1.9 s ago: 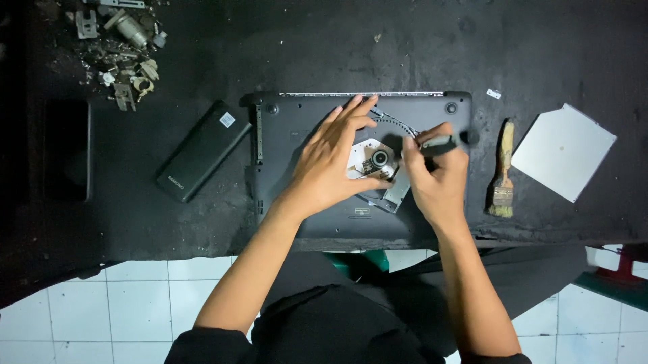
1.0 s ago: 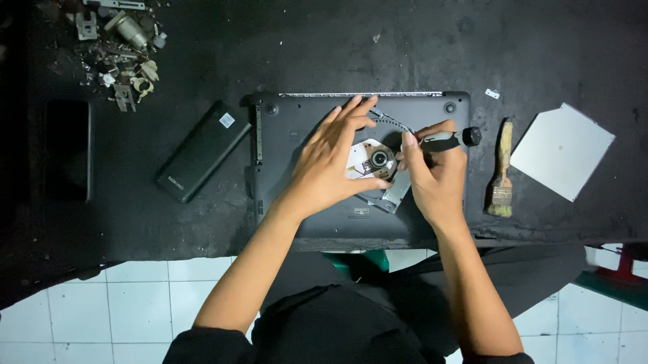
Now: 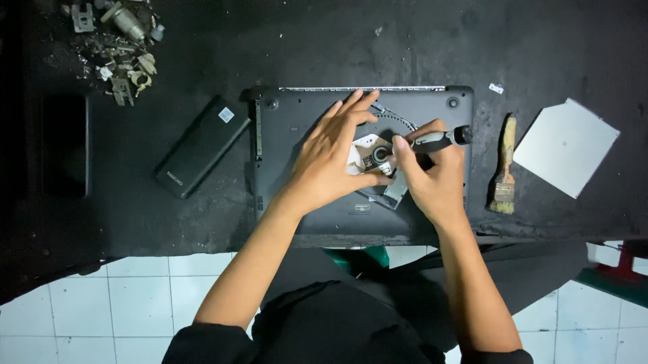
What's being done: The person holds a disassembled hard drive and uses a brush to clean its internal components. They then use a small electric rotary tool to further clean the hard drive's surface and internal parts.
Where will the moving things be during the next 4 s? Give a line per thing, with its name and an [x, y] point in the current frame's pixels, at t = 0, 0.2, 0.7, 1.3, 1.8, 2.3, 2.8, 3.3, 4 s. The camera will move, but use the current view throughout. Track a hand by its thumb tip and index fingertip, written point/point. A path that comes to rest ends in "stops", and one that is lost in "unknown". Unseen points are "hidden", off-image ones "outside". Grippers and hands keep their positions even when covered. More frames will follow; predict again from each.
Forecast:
gray and black screwdriver-like tool: [434, 142] [444, 137] [437, 142] [443, 139] [443, 140] [433, 145] [448, 141] [451, 137] [444, 139]
right hand: [395, 136]/[402, 143] [410, 131]/[412, 138] [403, 133]/[406, 143] [410, 133]/[411, 142] [407, 131]/[411, 137] [396, 141]/[403, 145] [415, 132]/[418, 138] [418, 128]/[417, 136] [414, 130]/[415, 144]

